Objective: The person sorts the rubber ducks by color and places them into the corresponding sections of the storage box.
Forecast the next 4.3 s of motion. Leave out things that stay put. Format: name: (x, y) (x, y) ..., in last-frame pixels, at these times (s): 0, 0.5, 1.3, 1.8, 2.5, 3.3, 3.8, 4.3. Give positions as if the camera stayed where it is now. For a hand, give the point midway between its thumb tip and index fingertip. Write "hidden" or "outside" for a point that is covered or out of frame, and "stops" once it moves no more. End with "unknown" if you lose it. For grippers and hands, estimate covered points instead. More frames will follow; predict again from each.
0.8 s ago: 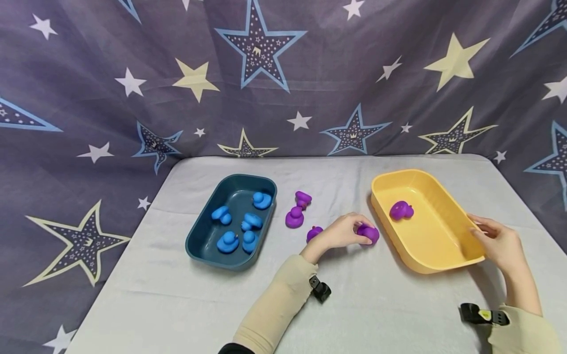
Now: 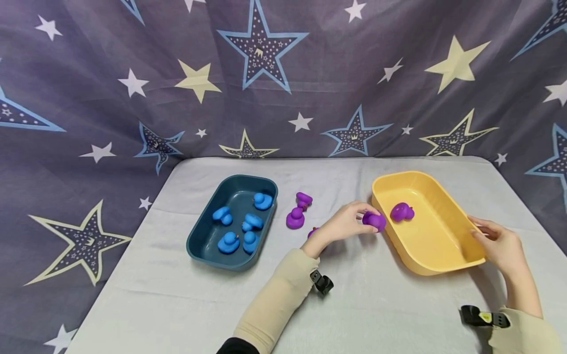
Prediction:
purple rubber duck: (375, 220) (379, 211) (388, 199) (390, 196) (389, 193) (385, 202) stops
left hand: (372, 222) (378, 213) (385, 201) (388, 196) (387, 193) (379, 197) (368, 208) (354, 217)

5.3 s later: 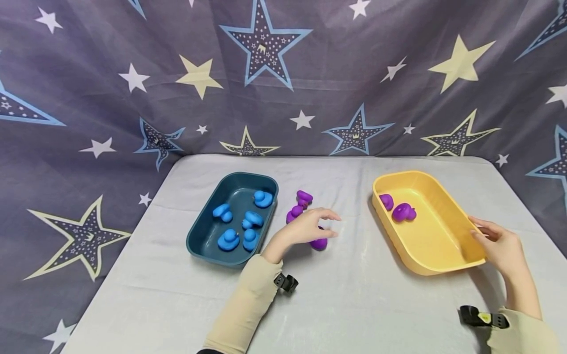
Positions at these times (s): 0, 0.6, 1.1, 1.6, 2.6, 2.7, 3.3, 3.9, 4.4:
purple rubber duck: (319, 241) (319, 241) (317, 237) (318, 238) (317, 238) (317, 238) (321, 239) (330, 235) (339, 231)
left hand: (332, 226) (323, 233) (320, 234) (317, 234) (317, 236) (317, 236) (317, 238) (327, 234) (336, 230)

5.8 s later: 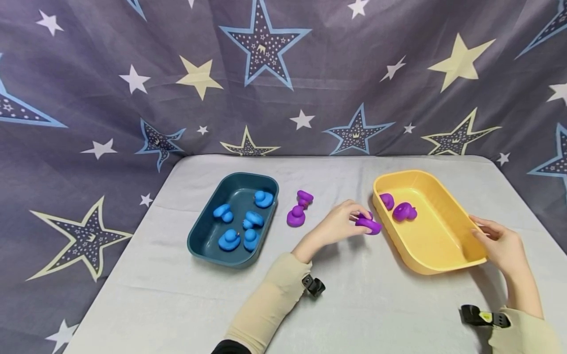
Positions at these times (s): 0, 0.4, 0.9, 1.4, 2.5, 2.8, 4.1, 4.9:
purple rubber duck: (368, 225) (376, 225) (385, 225) (393, 226) (408, 229) (410, 231) (415, 230) (457, 244)
left hand: (364, 225) (372, 224) (381, 223) (389, 224) (401, 228) (403, 229) (407, 226) (392, 223)

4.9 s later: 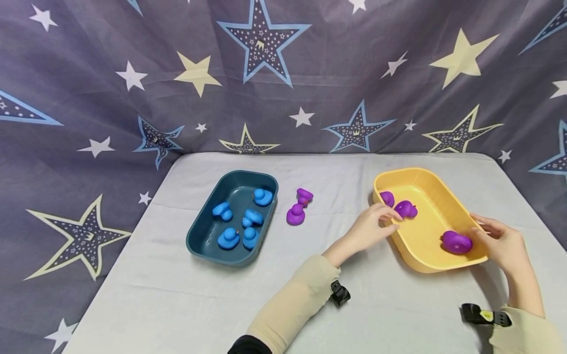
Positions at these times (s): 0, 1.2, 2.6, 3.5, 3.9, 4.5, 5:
left hand: (393, 222) (343, 207) (318, 205) (305, 206) (302, 206) (300, 208) (297, 208)

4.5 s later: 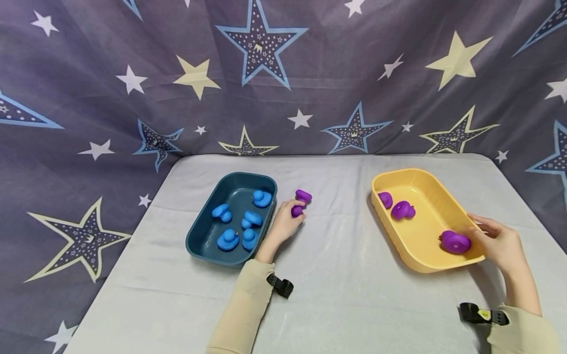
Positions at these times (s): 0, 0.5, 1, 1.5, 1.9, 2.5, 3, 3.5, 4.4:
purple rubber duck: (297, 211) (297, 214) (299, 214) (305, 212) (312, 211) (328, 211) (343, 210) (363, 211) (395, 212)
left hand: (299, 209) (296, 209) (298, 209) (305, 208) (311, 207) (327, 207) (344, 206) (364, 207) (397, 209)

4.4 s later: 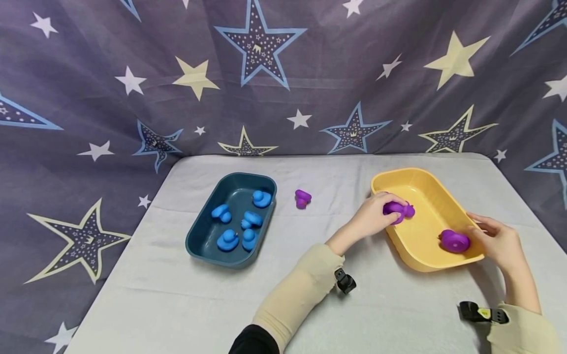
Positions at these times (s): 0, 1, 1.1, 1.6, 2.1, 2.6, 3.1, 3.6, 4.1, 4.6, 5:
purple rubber duck: (394, 211) (417, 221) (417, 222) (429, 250) stops
left hand: (396, 209) (419, 219) (419, 220) (408, 214) (384, 206) (360, 198) (335, 193) (320, 192) (310, 193) (304, 192) (303, 192)

